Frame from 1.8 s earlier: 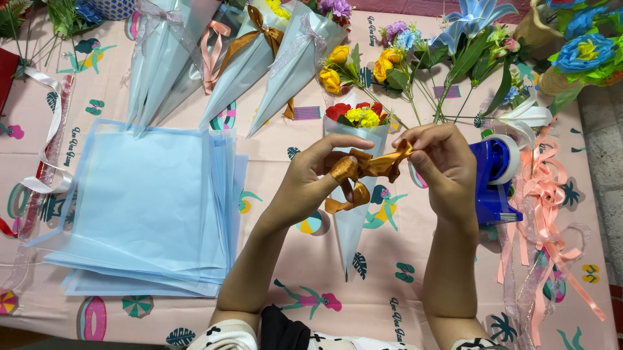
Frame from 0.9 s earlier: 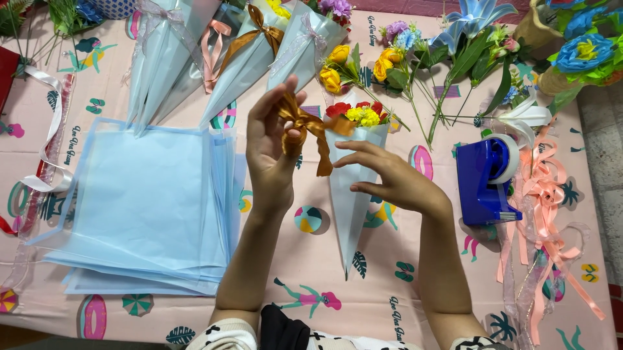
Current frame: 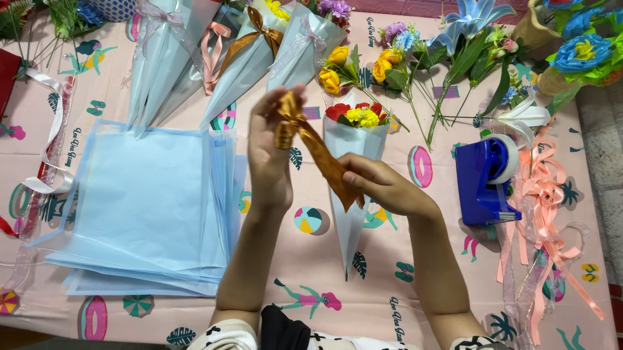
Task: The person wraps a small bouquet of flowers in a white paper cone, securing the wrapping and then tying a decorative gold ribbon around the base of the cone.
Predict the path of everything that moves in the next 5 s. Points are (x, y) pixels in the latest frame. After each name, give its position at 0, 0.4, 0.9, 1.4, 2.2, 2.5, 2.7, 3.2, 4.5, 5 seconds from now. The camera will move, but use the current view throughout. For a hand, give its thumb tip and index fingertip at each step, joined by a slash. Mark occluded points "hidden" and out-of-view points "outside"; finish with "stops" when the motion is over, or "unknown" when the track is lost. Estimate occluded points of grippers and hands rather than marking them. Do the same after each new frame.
gold ribbon bow: (308, 138) (269, 133) (267, 142) (282, 156) (331, 166) (359, 183) (359, 190) (376, 167) (371, 158) (371, 155)
left hand: (291, 126)/(282, 88) (225, 114)/(211, 85) (212, 124)/(209, 88) (264, 169)/(224, 98) (353, 200)/(316, 121) (355, 195)/(380, 146) (347, 197)/(384, 150) (342, 157)/(364, 129) (358, 157)/(350, 145) (355, 157)/(350, 145)
right hand: (344, 174)/(330, 179) (353, 164)/(343, 173) (355, 162)/(342, 162) (354, 180)/(348, 175) (364, 176)/(354, 149) (396, 149)/(369, 142) (379, 165)/(372, 149) (415, 141)/(411, 139) (376, 166)/(358, 152) (374, 155)/(369, 165)

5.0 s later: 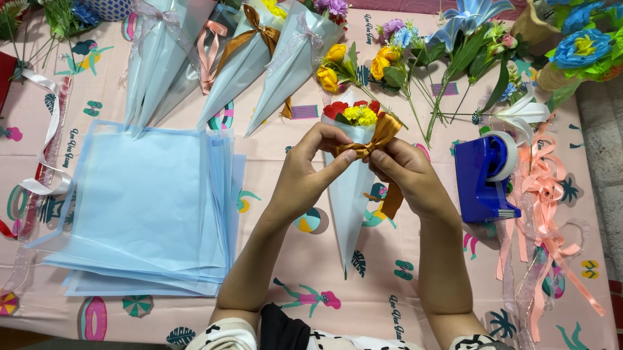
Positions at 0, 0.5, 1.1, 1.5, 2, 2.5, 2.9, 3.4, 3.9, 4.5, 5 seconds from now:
gold ribbon bow: (371, 152) (376, 147) (377, 149) (378, 146) (371, 152) (366, 153) (389, 143) (405, 129) (392, 122) (358, 244) (354, 160)
left hand: (354, 153)/(350, 141) (356, 156)/(352, 144) (360, 160)/(359, 148) (360, 161)/(357, 149) (352, 156)/(336, 109) (390, 180)/(377, 150) (383, 179)/(382, 158) (384, 169)/(404, 157) (364, 205)/(362, 191) (340, 234)/(339, 236) (331, 173)/(325, 167)
right hand: (374, 151)/(369, 162) (382, 146)/(374, 163) (371, 153)/(369, 142) (380, 147)/(372, 146) (365, 168)/(363, 155) (365, 159)/(367, 139) (394, 138)/(397, 120) (421, 108)/(424, 96) (405, 100)/(411, 83) (359, 247)/(354, 236) (352, 139)/(357, 129)

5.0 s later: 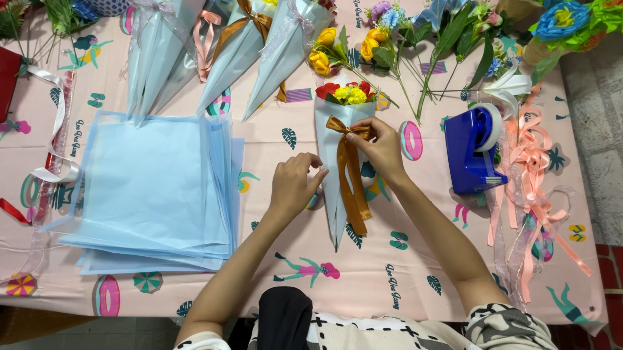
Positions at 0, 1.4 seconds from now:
left hand: (326, 170)/(320, 164) (329, 224)/(328, 224)

